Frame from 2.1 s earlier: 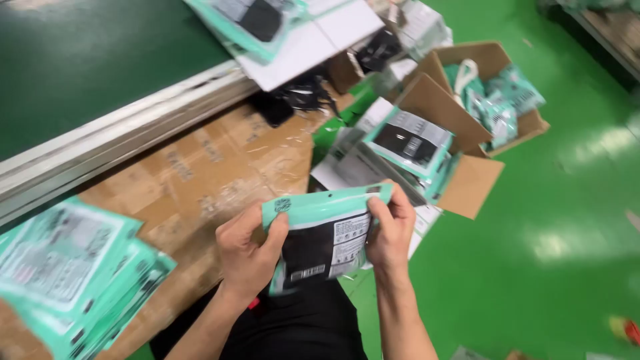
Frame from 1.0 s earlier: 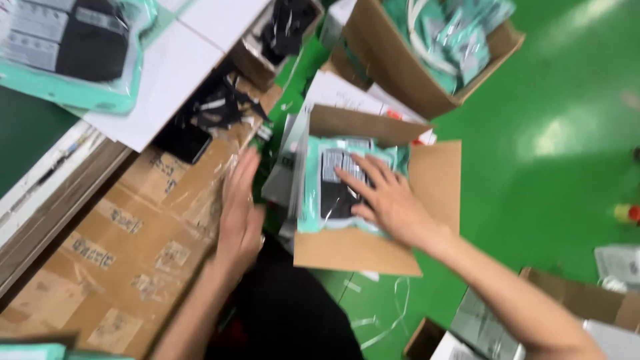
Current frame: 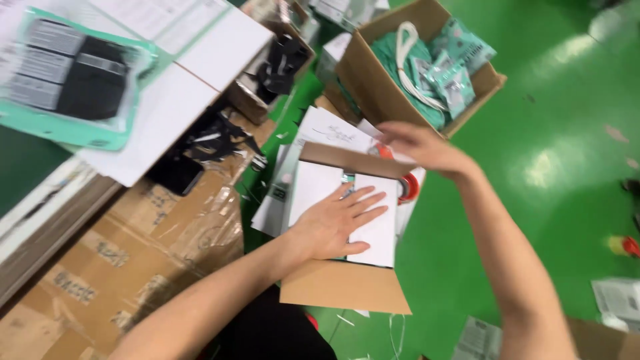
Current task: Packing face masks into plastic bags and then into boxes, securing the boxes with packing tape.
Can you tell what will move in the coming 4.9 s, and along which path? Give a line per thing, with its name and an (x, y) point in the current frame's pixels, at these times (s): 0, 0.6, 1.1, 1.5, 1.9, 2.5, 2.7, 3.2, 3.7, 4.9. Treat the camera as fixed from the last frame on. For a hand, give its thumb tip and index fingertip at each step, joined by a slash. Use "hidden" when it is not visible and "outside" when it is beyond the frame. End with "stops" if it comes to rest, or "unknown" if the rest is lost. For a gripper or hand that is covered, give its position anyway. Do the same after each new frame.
white mask carton: (343, 220) (335, 221) (327, 225) (328, 217) (331, 213) (322, 211) (316, 213) (308, 220) (320, 214) (326, 205)
orange tape dispenser: (398, 175) (398, 175) (398, 175) (398, 175) (379, 159) (382, 198) (389, 210) (361, 217) (352, 207) (382, 176)
left hand: (364, 244)/(382, 201) (307, 228)/(301, 181) (305, 226)/(297, 182) (298, 217)/(292, 173) (299, 215)/(293, 177) (295, 209)/(296, 179) (313, 211)/(298, 185) (246, 192)/(244, 201) (328, 236)/(286, 164) (292, 218)/(279, 175)
right hand: (386, 152)/(377, 136) (340, 183)/(334, 157) (266, 128)/(264, 125) (326, 200)/(324, 187) (384, 186)/(389, 172) (411, 190)/(414, 206) (414, 200)/(411, 209) (385, 208)/(389, 216) (375, 196)/(378, 202) (356, 236)/(374, 201)

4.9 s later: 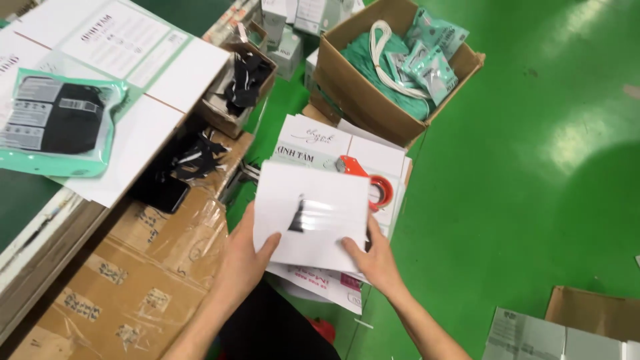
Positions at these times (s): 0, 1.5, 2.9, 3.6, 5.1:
white mask carton: (311, 215) (268, 124) stops
white mask carton: (335, 160) (280, 183) (316, 194) (313, 197) (297, 194)
orange tape dispenser: (364, 180) (364, 180) hidden (392, 159) (443, 183)
left hand: (277, 232)/(258, 193) (303, 277)/(261, 227) (284, 217)/(278, 178) (284, 218)/(281, 180) (288, 239)/(261, 171)
right hand: (348, 241)/(363, 205) (380, 137)/(385, 123) (381, 177)/(375, 164) (442, 137)/(413, 140) (469, 183)/(468, 177)

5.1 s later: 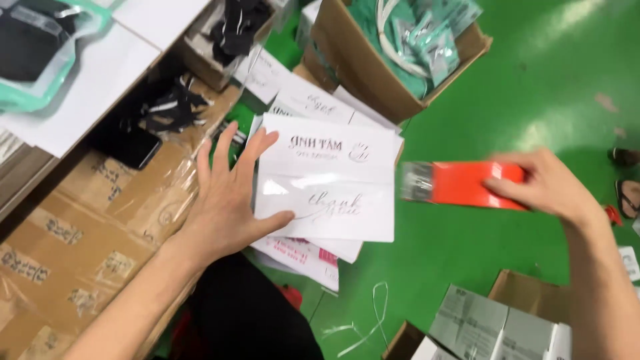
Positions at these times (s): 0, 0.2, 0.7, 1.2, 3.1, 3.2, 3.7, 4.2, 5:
white mask carton: (326, 180) (349, 176) (359, 182) (433, 163) outside stops
orange tape dispenser: (468, 184) (466, 196) (387, 154) hidden hidden hidden outside outside hidden
stack of black masks: hidden hidden hidden hidden outside outside (56, 353) (68, 348) outside
left hand: (289, 221)/(269, 137) (295, 215)/(307, 152) (413, 205)/(397, 195) (185, 134)/(227, 94) outside outside outside (101, 348)/outside outside
right hand: (488, 185)/(484, 178) (481, 194)/(484, 188) (379, 180)/(386, 172) (469, 153)/(438, 98) unknown

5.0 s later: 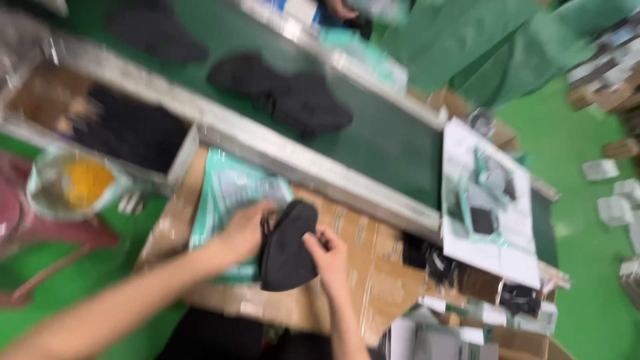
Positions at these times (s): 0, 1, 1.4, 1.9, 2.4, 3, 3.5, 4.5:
stack of black masks: (290, 246) (356, 252) (385, 243) (393, 314) hidden hidden hidden hidden
teal plastic mask bag: (250, 200) (346, 210) (376, 242) (389, 293) (386, 318) (379, 270) (379, 270) (388, 274)
stack of empty teal bags: (230, 220) (230, 220) (230, 220) (230, 220) (230, 220) (264, 214) (271, 212) (248, 207)
bunch of filled teal mask bags: (495, 175) (495, 175) (495, 175) (495, 175) (495, 175) (495, 175) (495, 175) (486, 159)
left hand: (267, 227)/(273, 215) (337, 249)/(329, 238) (376, 327)/(369, 297) (387, 289)/(386, 276) (388, 306)/(381, 303) (232, 213)/(220, 196) (253, 218)/(219, 192) (374, 281)/(362, 233)
right hand: (311, 237)/(314, 232) (372, 266)/(377, 254) (400, 279)/(400, 269) (430, 288)/(433, 278) (410, 303)/(408, 298) (305, 240)/(303, 227) (318, 219)/(309, 210) (514, 164)/(558, 158)

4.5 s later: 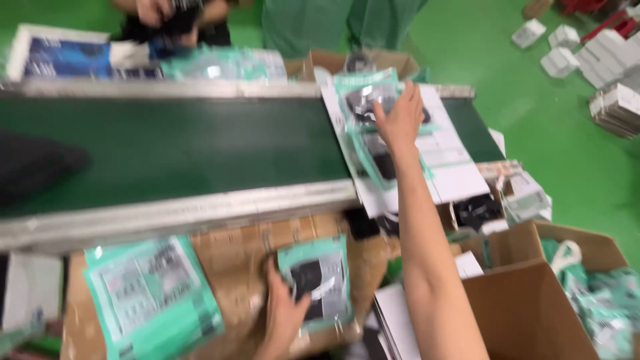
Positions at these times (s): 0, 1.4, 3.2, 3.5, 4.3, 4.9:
teal plastic mask bag: (315, 282) (379, 241) hidden hidden hidden hidden
bunch of filled teal mask bags: (375, 100) (348, 199) hidden hidden hidden hidden
stack of black masks: (35, 168) (35, 168) (150, 140) (173, 136) (318, 290) (308, 273)
left hand: (307, 294)/(270, 256) (345, 219)/(349, 199) (35, 165)/(25, 139) (125, 174)/(111, 137) (271, 326)/(246, 263) (263, 314)/(247, 282)
right hand: (375, 107)/(407, 80) (386, 245)/(422, 218) unknown

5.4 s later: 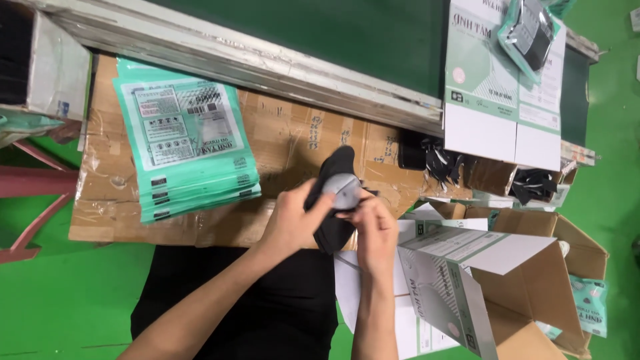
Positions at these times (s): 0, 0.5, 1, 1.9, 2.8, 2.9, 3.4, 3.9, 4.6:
stack of black masks: (335, 198) (319, 184) (318, 182) (339, 195) (298, 167) (279, 167) (276, 183) (334, 196) (341, 155)
teal plastic mask bag: (182, 122) (182, 122) (182, 122) (182, 122) (172, 125) (169, 119) (217, 130) (319, 135) (342, 149)
left hand: (331, 196)/(327, 186) (298, 177)/(298, 172) (298, 177)/(296, 169) (319, 213)/(326, 165) (205, 169)/(199, 163) (199, 167)/(196, 158) (239, 159)/(238, 157) (295, 177)/(284, 150) (358, 256)/(363, 245)
right hand: (367, 206)/(360, 216) (391, 207)/(384, 210) (364, 214)/(364, 215) (343, 211)/(369, 172) (327, 163)/(324, 143) (307, 154)/(299, 131) (288, 169)/(284, 152) (350, 186)/(359, 173) (368, 193)/(365, 188)

